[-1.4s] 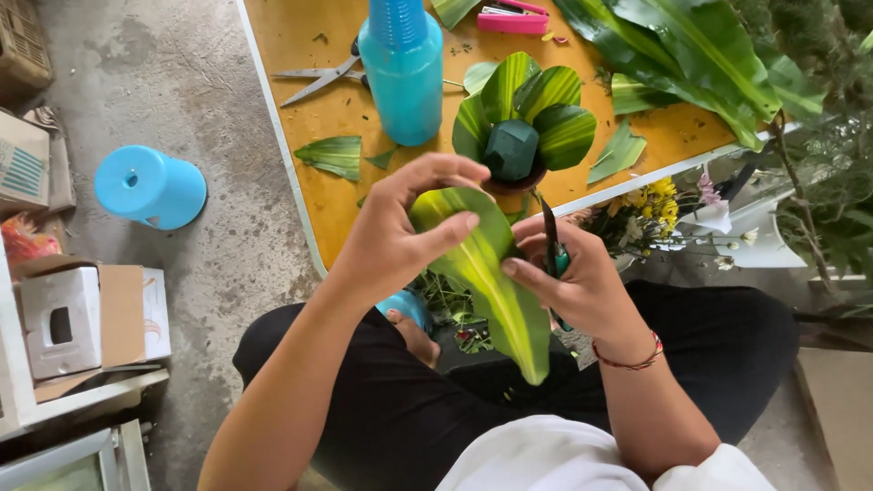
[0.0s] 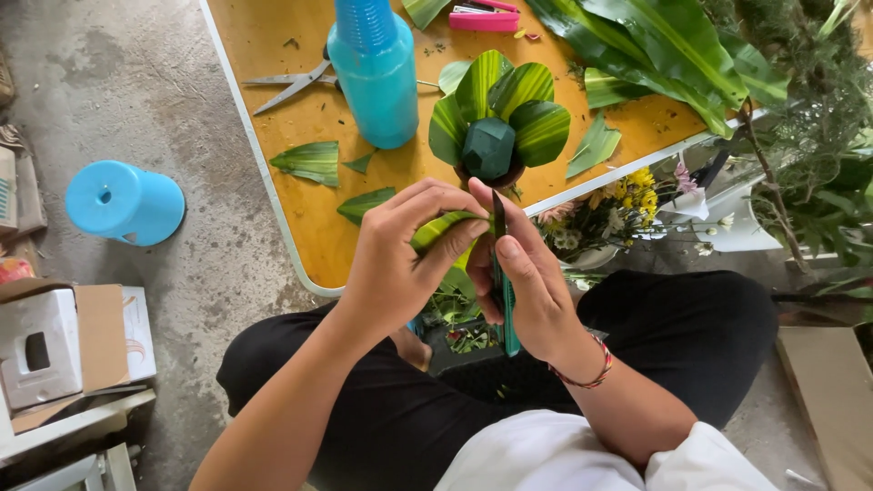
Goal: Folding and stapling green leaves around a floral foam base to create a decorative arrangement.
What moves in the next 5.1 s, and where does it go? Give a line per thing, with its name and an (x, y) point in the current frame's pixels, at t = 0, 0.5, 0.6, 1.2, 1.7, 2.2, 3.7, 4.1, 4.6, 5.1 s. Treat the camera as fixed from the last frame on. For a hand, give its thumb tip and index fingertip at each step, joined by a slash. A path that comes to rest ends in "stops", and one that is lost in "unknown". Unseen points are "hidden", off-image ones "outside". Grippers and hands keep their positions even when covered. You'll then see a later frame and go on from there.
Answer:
broad green leaf with yellow stripe: (443, 229) (447, 228) (445, 227) (442, 230) (426, 230) (439, 240) (333, 171) (317, 166) (331, 181) (323, 166)
green utility knife: (506, 284) (505, 287) (504, 286) (486, 307) (476, 321) (478, 329) (385, 259) (360, 252) (352, 260) (367, 269)
left hand: (482, 219)/(488, 215) (486, 218)/(488, 215) (485, 217)/(487, 214) (477, 212)/(476, 207) (466, 209)/(463, 205) (454, 207)/(448, 199) (294, 166)/(284, 188) (287, 163)/(274, 179) (298, 160)/(291, 170) (285, 136)/(271, 149)
right hand: (508, 238)/(477, 182) (506, 242)/(481, 185) (505, 245)/(488, 181) (488, 261)/(516, 182) (474, 272)/(495, 193) (469, 288)/(484, 202) (350, 196)/(341, 231) (333, 195)/(322, 230) (326, 203)/(327, 241) (337, 216)/(327, 255)

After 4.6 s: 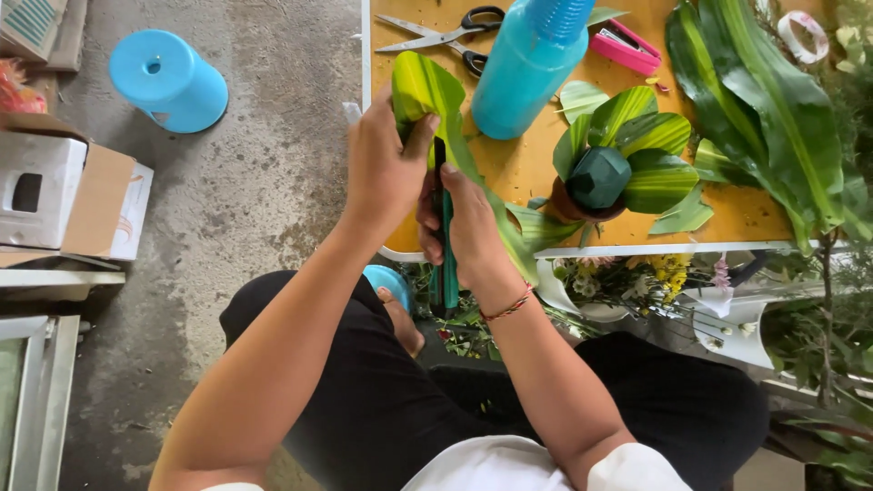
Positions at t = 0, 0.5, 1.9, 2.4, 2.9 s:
broad green leaf with yellow stripe: (457, 147) (456, 129) (445, 119) (436, 145) (411, 125)
green utility knife: (446, 232) (459, 246) (471, 263) (498, 137) (488, 105)
left hand: (436, 114)/(423, 121) (436, 85)/(414, 91) (438, 78)/(425, 77) (436, 84)/(433, 72) (394, 41)/(386, 42)
right hand: (444, 166)/(430, 204) (450, 184)/(426, 217) (446, 198)/(432, 235) (444, 94)/(470, 100) (441, 74)/(459, 53)

